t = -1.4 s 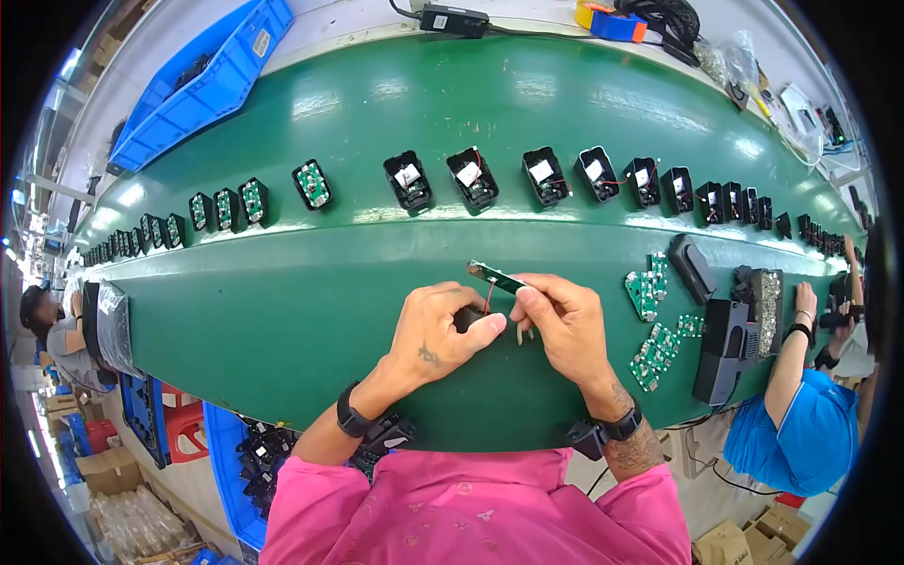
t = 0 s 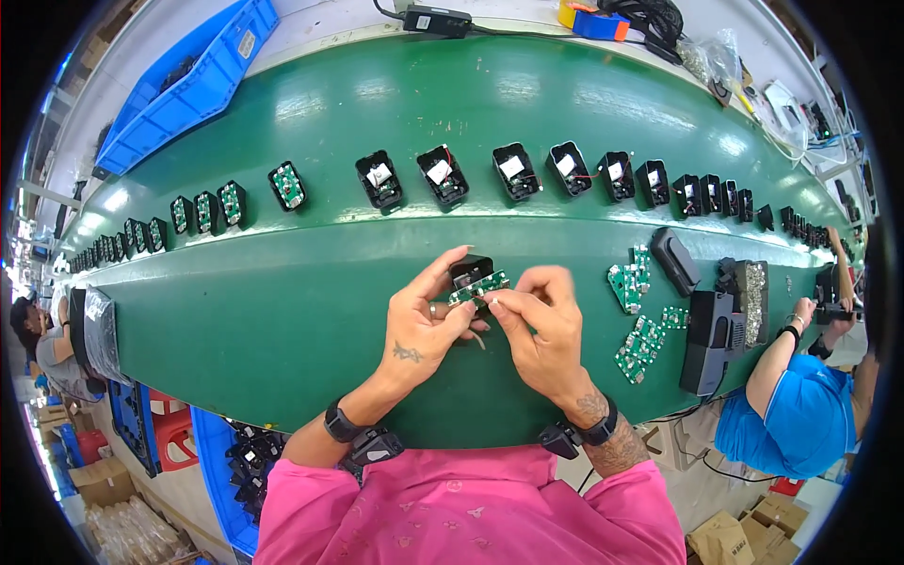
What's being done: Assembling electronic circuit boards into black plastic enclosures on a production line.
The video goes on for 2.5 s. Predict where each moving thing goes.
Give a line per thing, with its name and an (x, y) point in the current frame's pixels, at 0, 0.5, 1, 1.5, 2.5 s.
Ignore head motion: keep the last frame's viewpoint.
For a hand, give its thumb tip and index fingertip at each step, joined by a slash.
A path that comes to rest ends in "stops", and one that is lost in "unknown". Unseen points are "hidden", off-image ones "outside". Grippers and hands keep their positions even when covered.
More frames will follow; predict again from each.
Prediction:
black plastic enclosure: (472, 273) (486, 287) (481, 281) (492, 287) (493, 270)
green circuit board: (479, 288) (488, 307) (489, 295) (495, 303) (500, 282)
left hand: (473, 306)/(466, 253) (472, 318)/(497, 269) (472, 313)/(473, 252) (477, 318)/(486, 254) (493, 308)/(484, 247)
right hand: (495, 307)/(492, 296) (501, 320)/(503, 314) (502, 310)/(504, 307) (506, 316)/(510, 317) (529, 285)/(530, 286)

